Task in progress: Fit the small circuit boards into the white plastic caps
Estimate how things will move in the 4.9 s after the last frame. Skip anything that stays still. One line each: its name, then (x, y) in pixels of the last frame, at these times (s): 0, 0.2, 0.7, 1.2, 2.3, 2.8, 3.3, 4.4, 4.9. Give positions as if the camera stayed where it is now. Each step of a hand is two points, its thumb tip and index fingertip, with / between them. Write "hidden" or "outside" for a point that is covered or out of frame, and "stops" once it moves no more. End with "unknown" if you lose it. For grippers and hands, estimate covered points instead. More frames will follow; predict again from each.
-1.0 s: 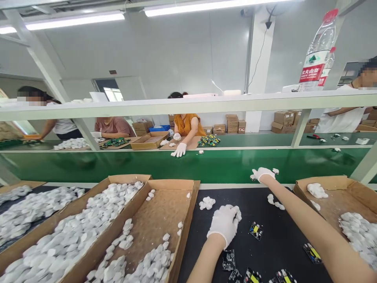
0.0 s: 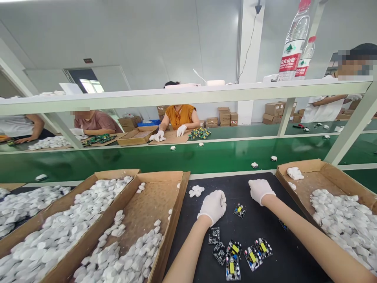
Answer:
left hand: (222, 203)/(224, 200) (221, 203)/(225, 202) (223, 202)/(230, 201) (229, 192)/(225, 182) (222, 188)/(218, 186) (228, 197)/(226, 193) (229, 200)/(230, 197) (244, 227)/(246, 215) (242, 220)/(244, 209)
right hand: (251, 189)/(252, 187) (253, 192)/(251, 189) (254, 189)/(251, 185) (238, 193)/(235, 191) (243, 195)/(240, 192) (237, 198)/(233, 193) (235, 198)/(231, 195) unknown

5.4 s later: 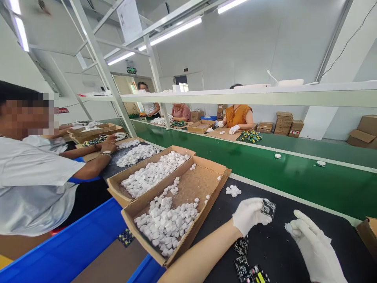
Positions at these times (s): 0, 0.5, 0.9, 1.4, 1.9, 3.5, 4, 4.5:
small circuit board with yellow transformer: (268, 208) (265, 205) (270, 223) (282, 236) (272, 222) hidden hidden (278, 231)
white plastic cap: (290, 228) (288, 235) (286, 245) (293, 252) (297, 237) hidden hidden (287, 239)
left hand: (263, 205)/(267, 204) (263, 205)/(266, 201) (273, 230)/(274, 213) (282, 251)/(286, 223) (273, 230)/(273, 212) unknown
right hand: (299, 223)/(297, 212) (296, 224)/(285, 220) (283, 228)/(274, 225) (287, 226)/(290, 244) (292, 232)/(293, 222) unknown

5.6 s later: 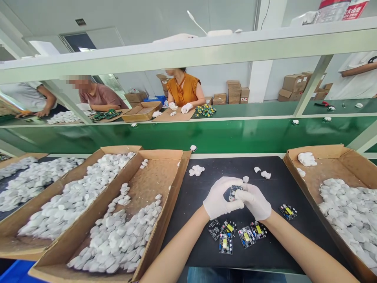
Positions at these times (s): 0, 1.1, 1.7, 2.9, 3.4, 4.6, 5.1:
white plastic cap: (240, 193) (239, 195) (238, 194) (233, 191) (234, 191) (233, 191) (234, 194)
left hand: (245, 204)/(243, 184) (241, 197)/(243, 186) (241, 202)/(241, 188) (240, 203)/(241, 185) (242, 198)/(242, 183) (234, 190)/(239, 182) (241, 198)/(241, 185)
right hand: (235, 193)/(231, 196) (237, 188)/(231, 188) (233, 199)/(227, 193) (239, 193)/(230, 191) (237, 189)/(229, 190) (237, 192)/(231, 193) (235, 191)/(233, 198)

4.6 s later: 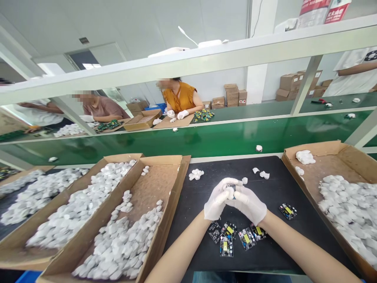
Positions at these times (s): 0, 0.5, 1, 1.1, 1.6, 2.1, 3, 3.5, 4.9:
small circuit board with yellow transformer: (230, 192) (230, 195) (231, 197) (231, 196) (233, 195) (232, 196) (232, 192) (231, 193) outside
white plastic cap: (230, 192) (232, 195) (233, 197) (233, 196) (235, 195) (234, 196) (233, 193) (233, 193) outside
left hand: (231, 191)/(236, 183) (239, 199)/(239, 186) (240, 200)/(241, 187) (240, 200)/(241, 188) (236, 199)/(240, 186) stops

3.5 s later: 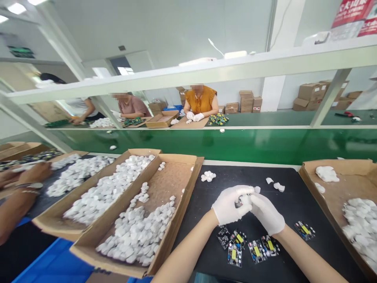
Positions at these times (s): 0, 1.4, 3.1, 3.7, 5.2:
small circuit board with yellow transformer: (243, 201) hidden hidden (292, 164) (292, 164)
white plastic cap: (245, 201) hidden hidden (293, 162) (293, 162)
white plastic cap: hidden (238, 193) (238, 193) (238, 193) (250, 202)

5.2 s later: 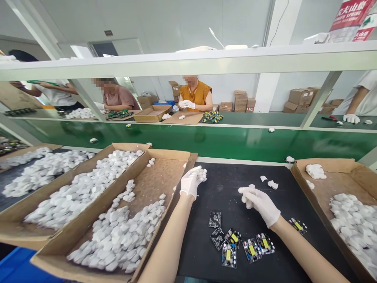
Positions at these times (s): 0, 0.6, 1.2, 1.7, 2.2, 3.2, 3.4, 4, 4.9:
small circuit board with yellow transformer: (252, 250) (252, 250) (252, 250) (251, 228) (240, 204) (244, 205) stops
white plastic cap: (245, 199) (242, 195) (253, 200) (254, 189) (251, 192) (249, 210) stops
left hand: (202, 169)/(200, 167) (240, 196)/(239, 187) (248, 216)/(253, 204) (248, 236)/(251, 224) (242, 212)/(241, 199) (253, 220)/(251, 196) stops
right hand: (244, 191)/(239, 191) (244, 194)/(239, 194) (254, 187)/(248, 190) (259, 184)/(250, 181) (250, 191)/(248, 191) (243, 214)/(242, 209) (253, 205)/(244, 210) (244, 214)/(237, 210) (251, 203)/(246, 212)

